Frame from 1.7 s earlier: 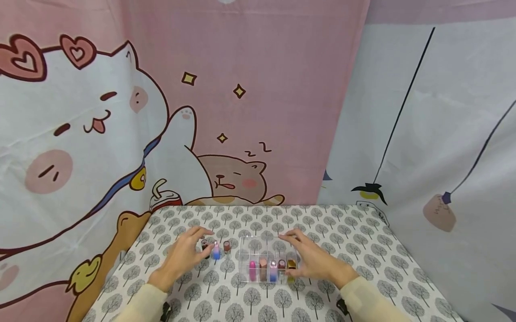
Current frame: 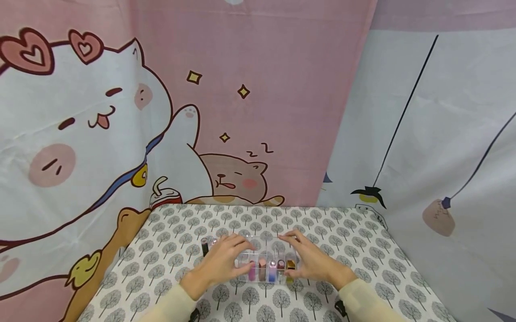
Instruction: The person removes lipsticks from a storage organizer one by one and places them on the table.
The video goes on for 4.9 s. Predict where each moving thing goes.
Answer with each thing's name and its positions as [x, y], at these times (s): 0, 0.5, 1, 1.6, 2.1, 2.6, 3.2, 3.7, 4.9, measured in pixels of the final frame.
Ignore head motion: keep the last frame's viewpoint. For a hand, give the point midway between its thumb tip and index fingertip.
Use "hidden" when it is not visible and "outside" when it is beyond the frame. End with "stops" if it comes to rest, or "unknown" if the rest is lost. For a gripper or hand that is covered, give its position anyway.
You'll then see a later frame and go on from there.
hot pink lipstick: [252, 271] [252, 271] [252, 271] [251, 271] [252, 271] [253, 267] [252, 264] [252, 259] [239, 247]
left hand: [260, 258] [264, 264] [260, 266] [258, 265] [259, 266] [260, 262] [259, 258] [257, 255] [243, 243]

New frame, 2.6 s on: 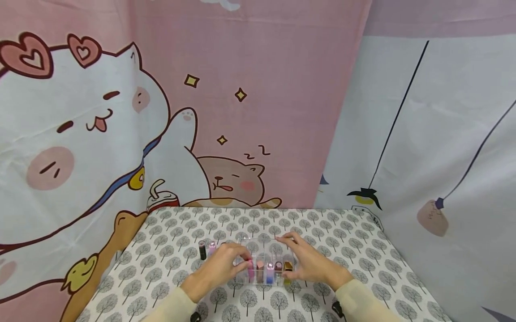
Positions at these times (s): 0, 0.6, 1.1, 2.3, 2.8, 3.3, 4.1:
hot pink lipstick: [251, 269] [250, 266] [250, 261] [237, 249] [225, 242] [211, 236] [193, 232]
left hand: [258, 264] [256, 260] [255, 257] [241, 245] [229, 237] [213, 231] [194, 228]

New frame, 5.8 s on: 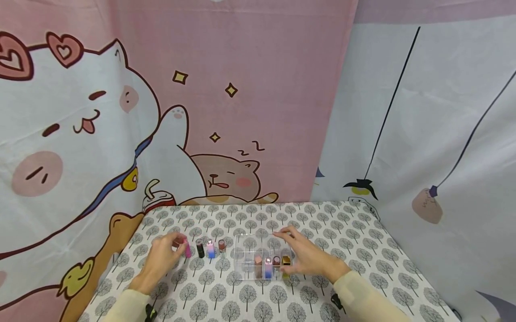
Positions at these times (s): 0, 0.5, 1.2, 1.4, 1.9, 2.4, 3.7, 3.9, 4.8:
left hand: [191, 243] [192, 236] [205, 233] [212, 234] [236, 245] [261, 253] [267, 261] stops

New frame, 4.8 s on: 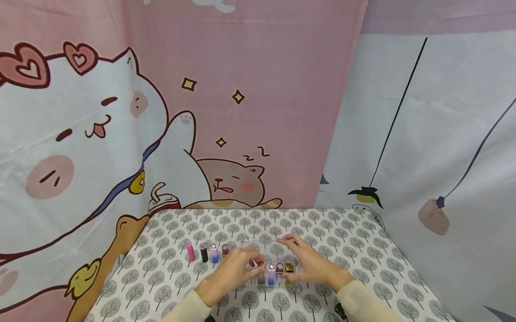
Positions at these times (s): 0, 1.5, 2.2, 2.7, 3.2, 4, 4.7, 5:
beige-pink lipstick: [260, 271] [255, 257] [240, 250] [232, 250] [227, 251] [224, 259] [225, 263] [225, 263]
left hand: [270, 267] [261, 252] [247, 245] [237, 244] [232, 246] [231, 254] [232, 259] [232, 260]

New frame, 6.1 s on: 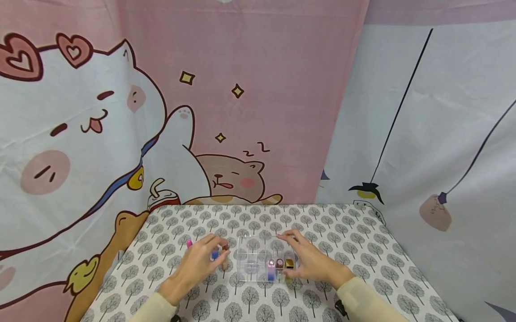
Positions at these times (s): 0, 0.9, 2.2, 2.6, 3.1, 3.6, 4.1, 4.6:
left hand: [232, 250] [251, 256] [276, 262] [279, 263] [280, 264] [280, 267] [281, 266] [278, 262]

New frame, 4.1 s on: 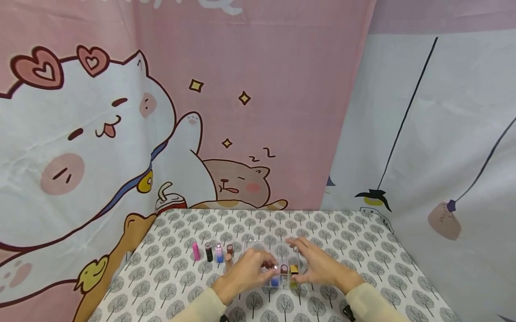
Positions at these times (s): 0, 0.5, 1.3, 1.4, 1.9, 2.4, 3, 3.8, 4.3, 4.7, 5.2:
pink and blue gradient lipstick: [275, 276] [273, 273] [272, 264] [271, 264] [266, 259] [254, 258] [235, 260] [220, 265] stops
left hand: [285, 271] [282, 267] [280, 260] [279, 260] [274, 256] [261, 255] [241, 256] [227, 262] stops

